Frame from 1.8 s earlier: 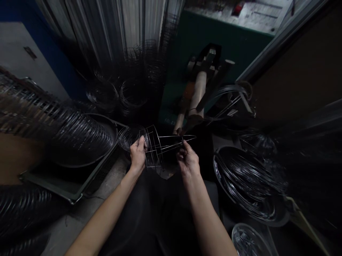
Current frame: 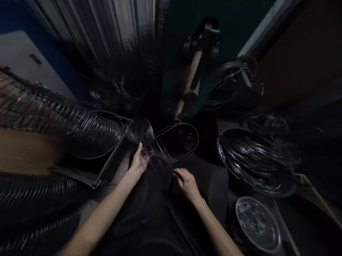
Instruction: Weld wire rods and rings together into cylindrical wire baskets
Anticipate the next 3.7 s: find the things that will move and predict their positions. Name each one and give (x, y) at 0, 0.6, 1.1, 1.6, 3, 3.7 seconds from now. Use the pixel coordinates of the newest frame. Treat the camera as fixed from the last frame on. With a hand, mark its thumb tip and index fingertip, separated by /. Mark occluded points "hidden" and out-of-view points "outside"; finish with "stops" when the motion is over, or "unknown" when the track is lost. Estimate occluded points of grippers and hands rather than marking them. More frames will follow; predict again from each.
cylindrical wire basket frame: (170, 145) (168, 143) (171, 139) (167, 134) (165, 129) (166, 129)
small metal piece: hidden hidden hidden (187, 131) (181, 121) hidden
left hand: (141, 141)/(146, 147) (150, 143)/(153, 149) (149, 134)/(154, 140) (146, 129)/(148, 133) (144, 120)/(149, 122) (145, 120)/(149, 120)

